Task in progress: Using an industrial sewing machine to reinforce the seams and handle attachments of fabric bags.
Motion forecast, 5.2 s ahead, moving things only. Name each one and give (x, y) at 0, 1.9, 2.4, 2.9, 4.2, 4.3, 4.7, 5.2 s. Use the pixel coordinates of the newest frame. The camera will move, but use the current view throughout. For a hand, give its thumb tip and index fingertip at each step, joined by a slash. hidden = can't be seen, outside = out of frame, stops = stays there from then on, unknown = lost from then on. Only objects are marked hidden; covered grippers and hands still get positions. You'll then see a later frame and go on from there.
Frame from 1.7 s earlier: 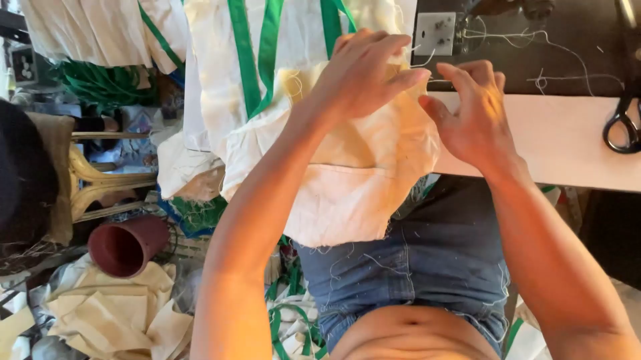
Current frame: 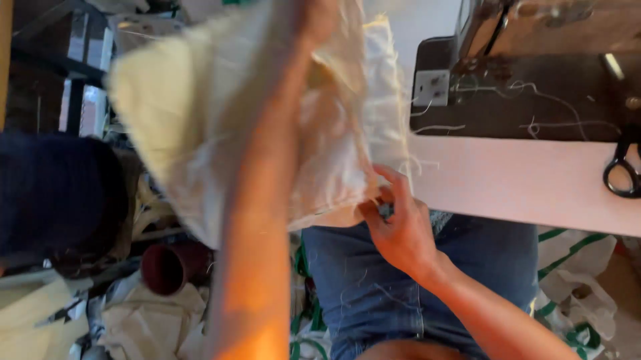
cream fabric tote bag with green handles: (265, 125) (323, 158) (336, 185) (342, 177) (348, 174) stops
left hand: (353, 9)/(342, 21) (381, 66)/(385, 67) (430, 108)/(426, 112) (429, 116)/(427, 119) (444, 104)/(439, 106) (444, 104)/(437, 107) (447, 105)/(434, 104) (450, 105)/(437, 100)
right hand: (364, 207)/(371, 171) (432, 239)/(433, 247) (488, 129)/(495, 115) (466, 114)/(464, 83) (453, 114)/(449, 113) (452, 113)/(449, 111) (444, 114)/(450, 114) (456, 106)/(458, 102)

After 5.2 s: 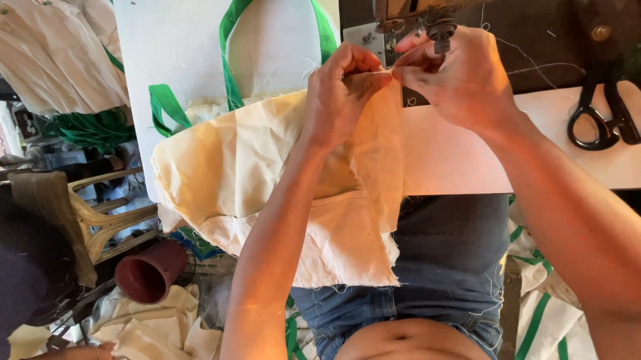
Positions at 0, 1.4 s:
cream fabric tote bag with green handles: (285, 181) (283, 162)
left hand: (390, 76)/(374, 71) (388, 98)/(389, 77)
right hand: (399, 74)/(401, 66) (406, 44)/(422, 38)

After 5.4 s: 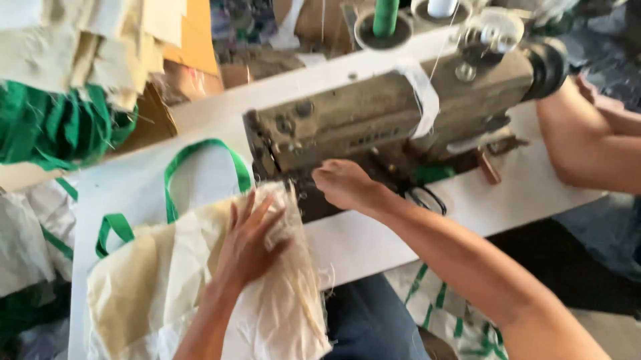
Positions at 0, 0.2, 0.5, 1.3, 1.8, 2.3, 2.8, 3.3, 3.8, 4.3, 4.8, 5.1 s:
cream fabric tote bag with green handles: (208, 285) (200, 287) (202, 287) (216, 304) (224, 312) (223, 329) (212, 345) (210, 349) (209, 348) (201, 338) (207, 304) (204, 293)
left hand: (287, 240)/(285, 207) (280, 261)/(268, 221) (280, 267)/(270, 226) outside/(312, 348) outside outside outside outside outside outside outside outside
right hand: (323, 180)/(320, 181) (310, 169)/(312, 172) (351, 221)/(351, 226) (324, 329)/(318, 300) (329, 352)/(329, 328) outside/(325, 343) outside/(308, 352) outside/(306, 353) outside/(303, 359) (286, 291)/(296, 261) (294, 264)/(292, 244) (276, 262)/(279, 257)

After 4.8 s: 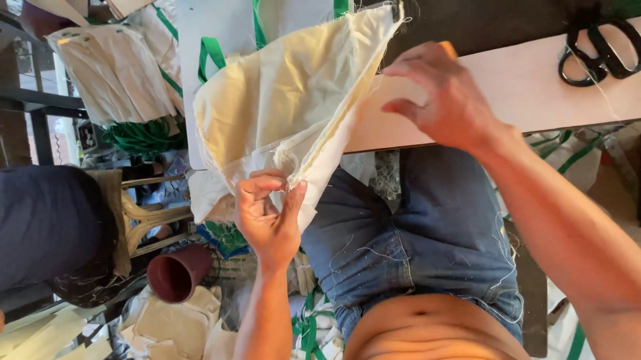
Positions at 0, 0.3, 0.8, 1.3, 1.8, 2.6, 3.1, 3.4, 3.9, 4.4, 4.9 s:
cream fabric tote bag with green handles: (292, 110) (289, 104) (286, 105) (287, 105) (289, 87) (268, 30) (272, 70) (277, 78) stops
left hand: (299, 183)/(278, 188) (302, 184)/(280, 193) (321, 195)/(306, 209) (345, 198)/(336, 215) (381, 82)/(379, 84) (366, 17)/(369, 21) (342, 119)/(351, 130) (363, 144)/(365, 162) (369, 147)/(366, 166) (349, 129)/(341, 151) (364, 144)/(360, 161)
right hand: (389, 97)/(392, 68) (367, 93)/(372, 86) (369, 70)/(373, 77) (386, 91)/(385, 97) (396, 86)/(401, 104) (395, 23)/(394, 45) (406, 28)/(395, 41) (394, 34)/(389, 45) (396, 39)/(394, 42) (402, 52)/(391, 52) (393, 48)/(393, 49)

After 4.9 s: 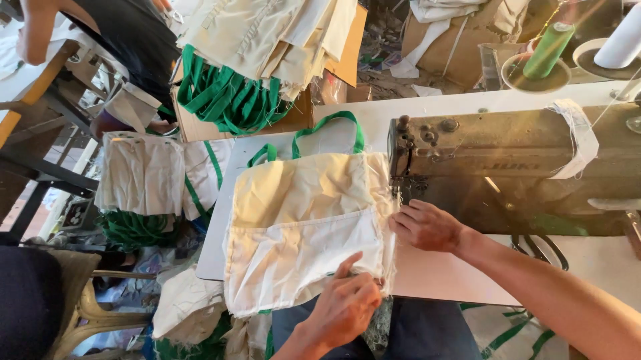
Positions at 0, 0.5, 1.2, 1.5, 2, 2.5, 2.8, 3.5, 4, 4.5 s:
cream fabric tote bag with green handles: (309, 225) (310, 214) (305, 213) (305, 215) (315, 209) (318, 209) (317, 209) (319, 207) (310, 209) (307, 197)
left hand: (373, 290)/(370, 304) (381, 233)/(378, 234) (379, 231)/(387, 226) (379, 233)/(388, 222) (384, 232)/(380, 236) (385, 233)/(384, 231) (385, 234)/(383, 234) (384, 230)/(379, 238) (379, 228)/(387, 228) (380, 216)/(381, 219)
right hand: (394, 220)/(395, 220) (398, 226)/(404, 234) (381, 213)/(389, 214) (410, 209)/(398, 214) (403, 225)/(393, 222) (406, 225)/(399, 223) (403, 227)/(400, 229) (400, 230)/(400, 222) (396, 232)/(397, 222) (399, 221)/(396, 212)

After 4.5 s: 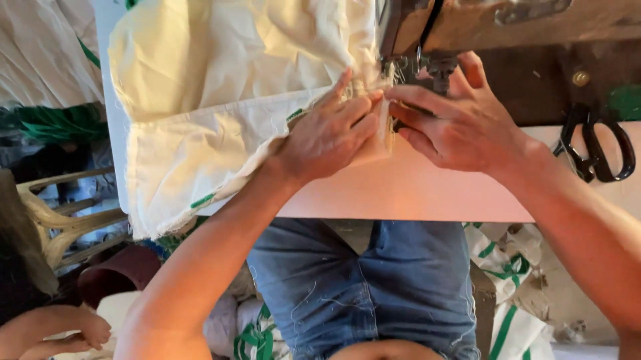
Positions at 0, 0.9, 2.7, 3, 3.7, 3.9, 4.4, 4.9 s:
cream fabric tote bag with green handles: (240, 98) (250, 99) (270, 107) (272, 109) (271, 121) (267, 117) (265, 116) (261, 120)
left hand: (368, 119)/(369, 122) (372, 123)/(364, 138) (389, 209)/(376, 218) (391, 205)/(380, 216) (386, 194)/(371, 220) (388, 191)/(363, 197) (377, 182)/(358, 173) (389, 188)/(388, 184)
right hand: (399, 126)/(395, 108) (390, 139)/(399, 97) unknown

